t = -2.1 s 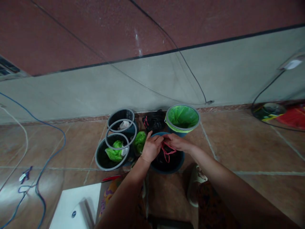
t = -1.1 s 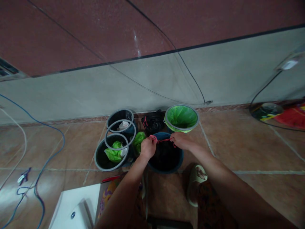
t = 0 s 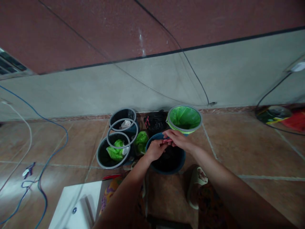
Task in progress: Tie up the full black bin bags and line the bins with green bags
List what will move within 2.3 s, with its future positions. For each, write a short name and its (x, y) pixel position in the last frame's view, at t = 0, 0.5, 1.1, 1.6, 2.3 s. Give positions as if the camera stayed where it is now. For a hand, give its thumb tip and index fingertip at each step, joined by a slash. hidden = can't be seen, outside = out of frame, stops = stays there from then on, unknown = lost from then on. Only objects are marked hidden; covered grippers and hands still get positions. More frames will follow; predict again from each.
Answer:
left hand: (168, 145)/(170, 147) (164, 143)/(165, 144) (161, 144)/(163, 143) (162, 140)/(163, 139) (165, 140)/(163, 142)
right hand: (165, 133)/(163, 137) (167, 143)/(165, 148) (167, 144)/(166, 146) (164, 140)/(164, 145) (170, 138)/(168, 143)

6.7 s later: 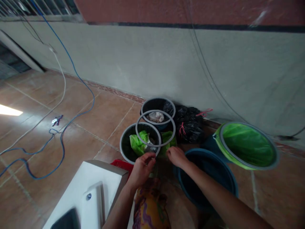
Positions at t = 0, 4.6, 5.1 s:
green bin bag: (167, 144) (205, 184) (209, 181)
left hand: (156, 161)/(158, 157) (181, 169)/(180, 166) unknown
right hand: (169, 153)/(168, 155) (210, 163)/(208, 161) (233, 161)/(229, 158)

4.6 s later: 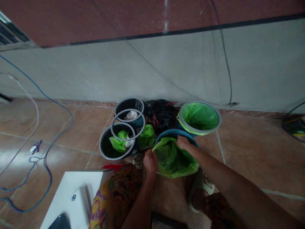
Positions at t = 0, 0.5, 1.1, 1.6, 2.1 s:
right hand: (177, 141)/(177, 140) (189, 134)/(188, 132) (186, 141)/(185, 133) (196, 142)/(194, 138) (195, 136)/(194, 138)

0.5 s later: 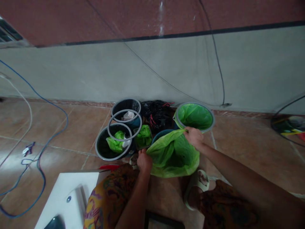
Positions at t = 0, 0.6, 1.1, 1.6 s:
right hand: (184, 133)/(183, 132) (181, 140)/(180, 133) (191, 142)/(189, 137) (190, 136)/(189, 138)

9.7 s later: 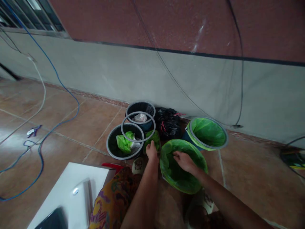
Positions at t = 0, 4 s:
grey plastic bin rim ring: (138, 127) (182, 157)
left hand: (153, 142)/(153, 143) (163, 156)/(158, 151)
right hand: (175, 158)/(173, 156) (201, 174)/(204, 183)

